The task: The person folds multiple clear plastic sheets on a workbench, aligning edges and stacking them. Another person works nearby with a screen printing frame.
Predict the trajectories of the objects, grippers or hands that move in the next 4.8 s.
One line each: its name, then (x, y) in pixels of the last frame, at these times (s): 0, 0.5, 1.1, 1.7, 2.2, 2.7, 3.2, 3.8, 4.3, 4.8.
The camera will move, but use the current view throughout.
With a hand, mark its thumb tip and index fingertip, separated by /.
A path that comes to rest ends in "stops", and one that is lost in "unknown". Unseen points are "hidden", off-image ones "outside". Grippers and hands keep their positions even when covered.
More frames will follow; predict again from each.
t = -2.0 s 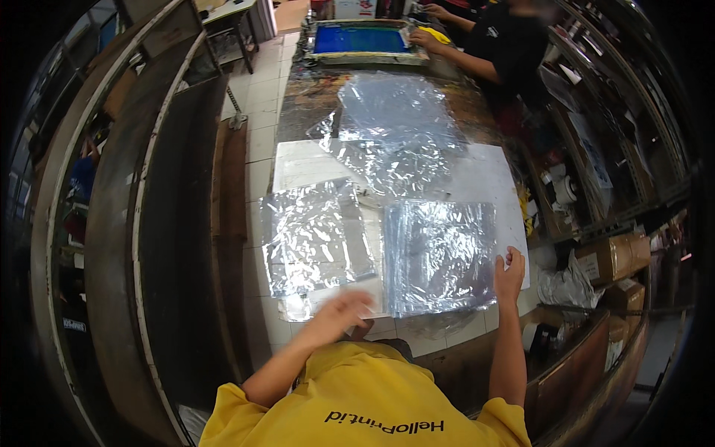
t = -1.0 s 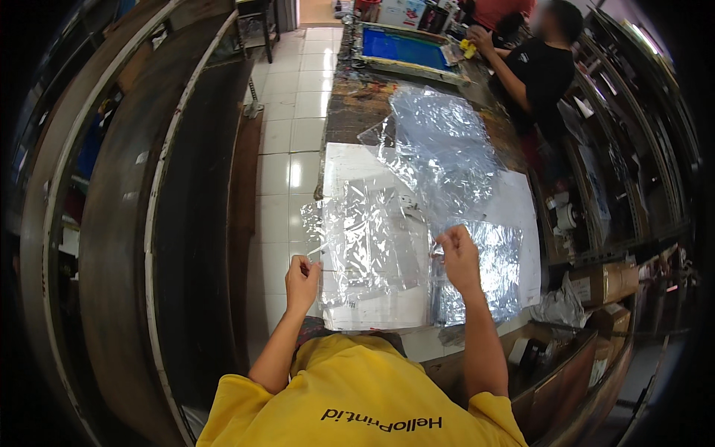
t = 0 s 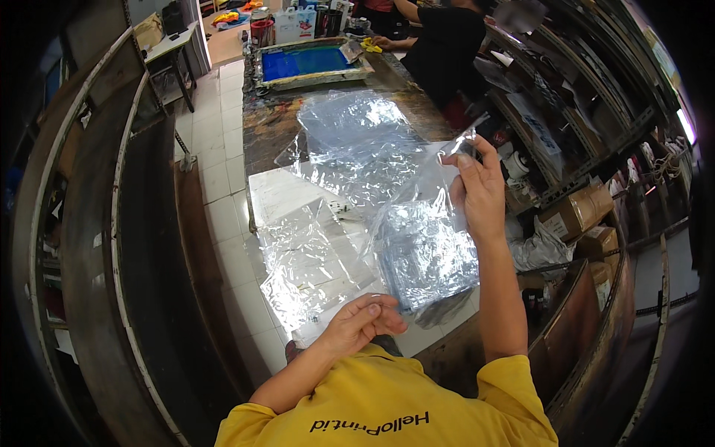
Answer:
clear plastic sheet: (422, 221) (445, 242) (428, 247) (426, 249) hidden hidden hidden hidden hidden hidden
clear plastic sheet: (308, 259) (308, 259) (308, 259) (308, 259) (301, 258) (287, 284) (376, 251) (434, 247) (410, 248) (417, 246)
left hand: (375, 309)/(391, 300) (443, 323)/(451, 322) (433, 333)/(427, 326) (408, 288)/(386, 268) (279, 300)/(265, 293) (267, 306)/(271, 307) (327, 289)/(325, 289) (401, 284)/(395, 273) (394, 279)/(369, 259) (412, 288)/(392, 259)
right hand: (465, 155)/(466, 139) (482, 232)/(479, 225) (470, 242)/(472, 240) (459, 244)/(465, 226) (384, 261)/(384, 236) (330, 276)/(340, 254) (446, 263)/(441, 253) (492, 230)/(491, 229) (451, 235)/(458, 227) (453, 235)/(460, 230)

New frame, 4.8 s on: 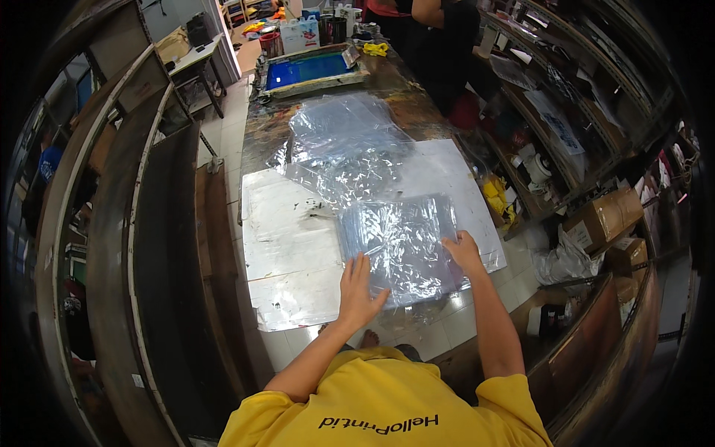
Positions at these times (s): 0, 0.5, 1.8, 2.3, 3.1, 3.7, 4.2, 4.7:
thick stack of clear plastic sheets: (400, 251) (402, 254) (311, 264) (298, 261) (295, 269) (269, 269) (276, 270) (277, 269)
left hand: (383, 290)/(362, 257) (373, 278)/(354, 253) (278, 261)/(280, 252) (256, 258)/(257, 246) (252, 268)/(246, 259) (258, 275)/(253, 268) (261, 274)/(245, 261) (261, 276)/(241, 258)
right hand: (442, 239)/(454, 234) (443, 242)/(450, 236) (416, 259)/(441, 243) (437, 237)/(444, 237) (356, 258)/(371, 243) (295, 294)/(294, 264) (282, 305)/(278, 278) (281, 325)/(275, 301)

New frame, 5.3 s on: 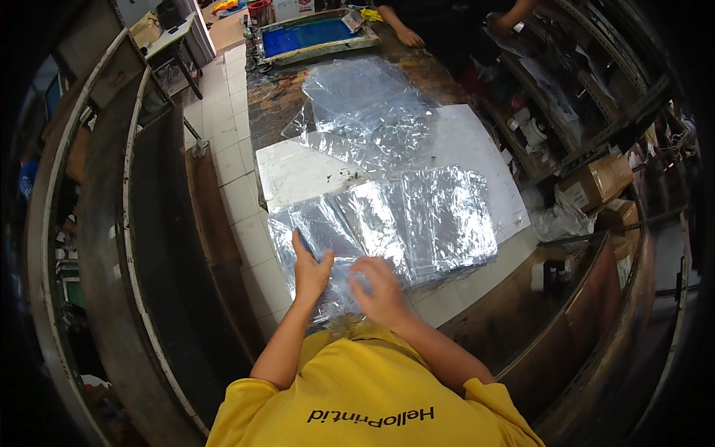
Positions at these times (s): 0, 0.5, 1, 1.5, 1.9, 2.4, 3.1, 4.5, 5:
thick stack of clear plastic sheets: (321, 255) (324, 258) (295, 262) (311, 260) (314, 256) (322, 254) (324, 254) (337, 251) (342, 245)
left hand: (331, 252)/(297, 231) (317, 256)/(287, 232) (277, 250)/(248, 218) (291, 246)/(258, 212) (299, 241)/(296, 213) (315, 240)/(325, 225) (322, 237)/(332, 223) (366, 232)/(368, 225) (411, 241)/(391, 220)
right hand: (357, 281)/(359, 266) (397, 255)/(404, 248) (393, 258)/(402, 235) (409, 240)/(415, 239) (396, 243)/(407, 222) (398, 279)/(409, 262) (371, 305)/(382, 295) (374, 314)/(383, 292) (374, 317)/(378, 311)

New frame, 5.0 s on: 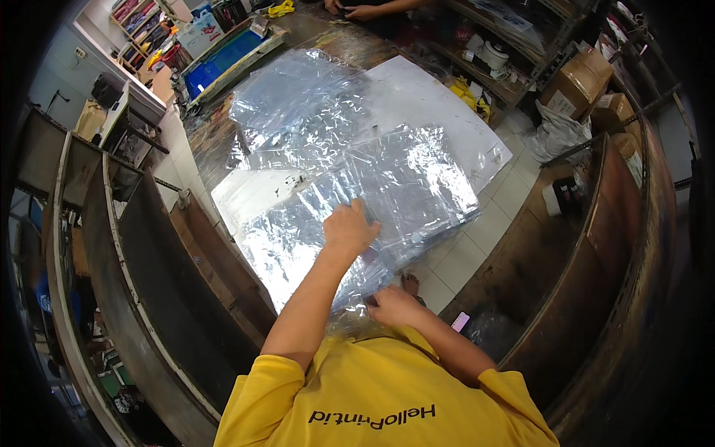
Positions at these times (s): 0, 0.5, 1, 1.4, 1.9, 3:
thick stack of clear plastic sheets: (313, 251) (319, 257) (315, 258) (315, 256) (318, 261) (356, 242)
thin stack of clear plastic sheets: (413, 187) (413, 187) (399, 189) (401, 187) (408, 193) (381, 225)
left hand: (379, 223)/(352, 209) (289, 241)/(257, 225) (283, 281)/(257, 274) (279, 279)/(259, 269) (280, 285)/(272, 272) (290, 248)/(281, 240)
right hand: (371, 310)/(375, 302) (376, 257)/(387, 238) (425, 186)/(452, 170) (430, 187)/(451, 166) (424, 185)/(431, 162) (414, 204)/(419, 173)

